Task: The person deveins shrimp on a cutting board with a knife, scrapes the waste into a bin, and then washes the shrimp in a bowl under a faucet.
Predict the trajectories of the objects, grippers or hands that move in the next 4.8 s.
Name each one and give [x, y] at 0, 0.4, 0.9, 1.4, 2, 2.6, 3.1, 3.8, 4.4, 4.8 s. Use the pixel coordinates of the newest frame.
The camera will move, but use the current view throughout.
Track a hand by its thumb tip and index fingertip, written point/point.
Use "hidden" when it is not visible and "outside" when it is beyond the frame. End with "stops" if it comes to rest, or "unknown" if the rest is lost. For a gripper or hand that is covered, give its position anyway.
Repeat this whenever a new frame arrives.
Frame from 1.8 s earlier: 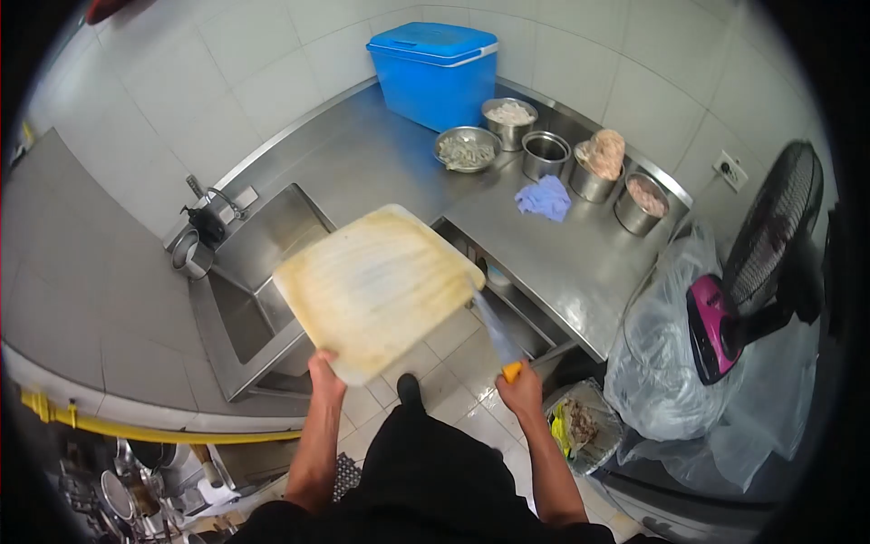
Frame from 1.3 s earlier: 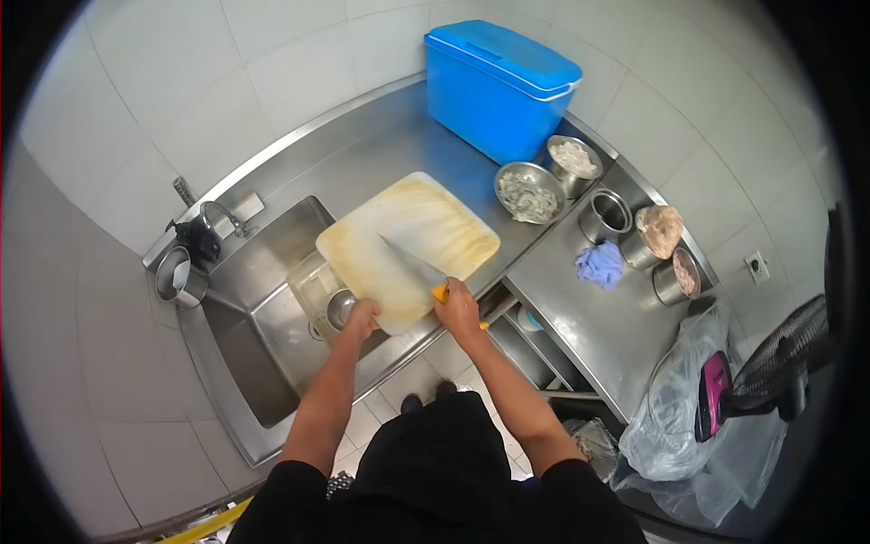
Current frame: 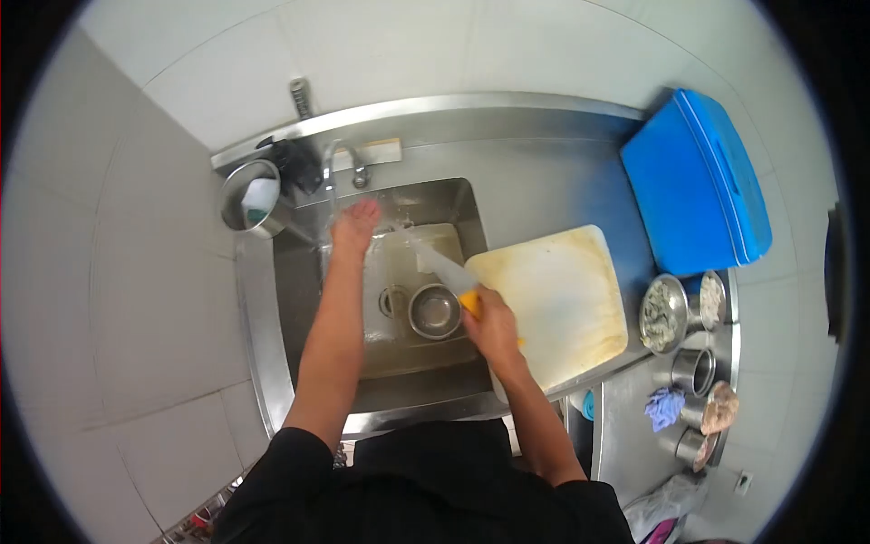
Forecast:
knife with orange handle: [461, 290] [547, 318] stops
steel bowl of shrimp: [662, 314] [662, 314] [663, 314] [590, 285] [366, 244] [343, 247] [343, 239] [361, 247] [358, 250] [342, 242]
left hand: [337, 202]/[355, 200] [333, 198]/[365, 208] [337, 195]/[353, 193] [378, 211]/[402, 207] [336, 275]/[341, 258] [301, 265]/[321, 254] [300, 261]/[319, 248] [312, 260]/[334, 251] [312, 262]/[334, 255] [299, 262]/[319, 250]
right hand: [472, 307]/[484, 283] [629, 329]/[627, 332] [651, 327]/[650, 323] [598, 331]/[595, 325] [365, 258]/[342, 225] [349, 250]/[328, 225] [349, 245]/[341, 234] [348, 252]/[335, 232] [364, 260]/[345, 237] [360, 256]/[333, 226]

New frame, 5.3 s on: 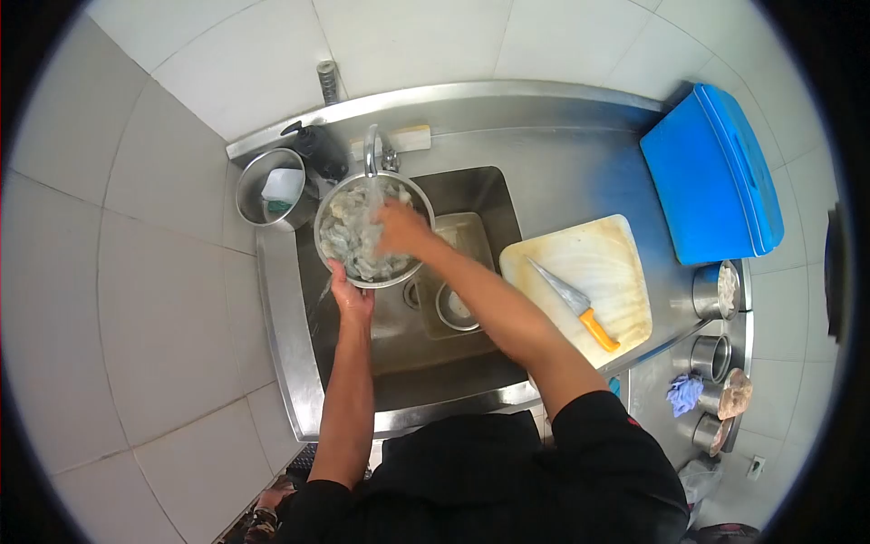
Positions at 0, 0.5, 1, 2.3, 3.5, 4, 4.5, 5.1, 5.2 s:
steel bowl of shrimp: [374, 230] [385, 236] [400, 233] [392, 236] [397, 229] [389, 230] stops
left hand: [331, 254]/[350, 240] [336, 257]/[357, 244] [388, 242]/[365, 220] [402, 242]/[400, 211] [406, 235]/[398, 196] [415, 230]/[412, 193] [403, 230]/[404, 192] [398, 238]/[396, 203] [406, 235]/[404, 200]
right hand: [380, 237]/[378, 226] [390, 230]/[378, 212] [440, 249]/[434, 230] [433, 244]/[425, 229] stops

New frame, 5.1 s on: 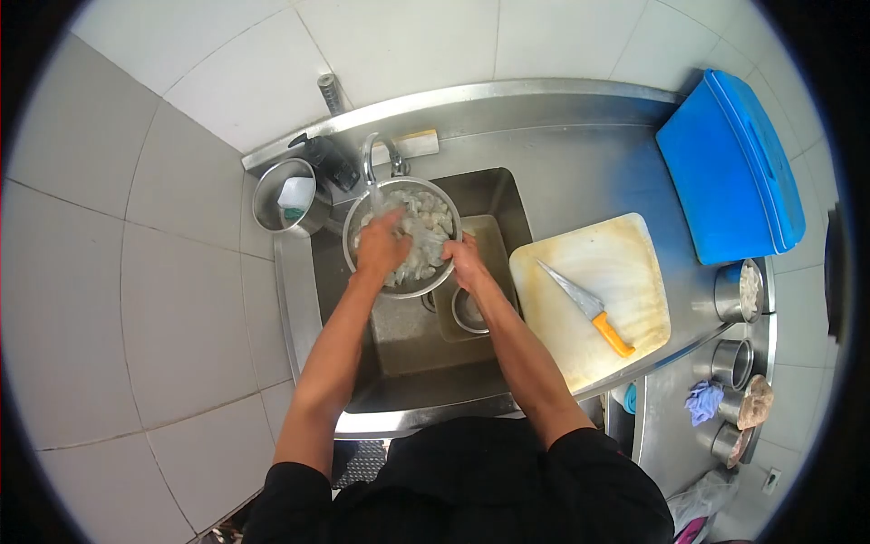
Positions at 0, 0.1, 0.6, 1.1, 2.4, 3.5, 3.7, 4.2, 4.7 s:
left hand: [405, 242]/[403, 208] [412, 239]/[409, 205] [429, 253]/[436, 226] [410, 243]/[412, 213] [405, 239]/[384, 204] [412, 247]/[410, 206] [415, 240]/[416, 205] [423, 240]/[424, 219] [405, 240]/[388, 200]

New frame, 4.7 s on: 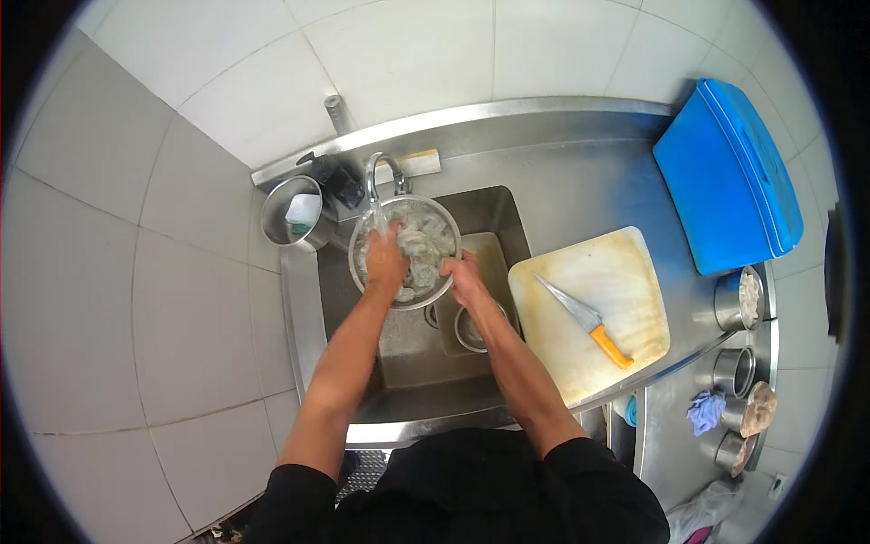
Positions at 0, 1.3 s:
steel bowl of shrimp: [405, 252] [507, 252]
left hand: [407, 255]/[390, 217] [394, 207]/[386, 197]
right hand: [445, 266]/[438, 251] [546, 276]/[542, 272]

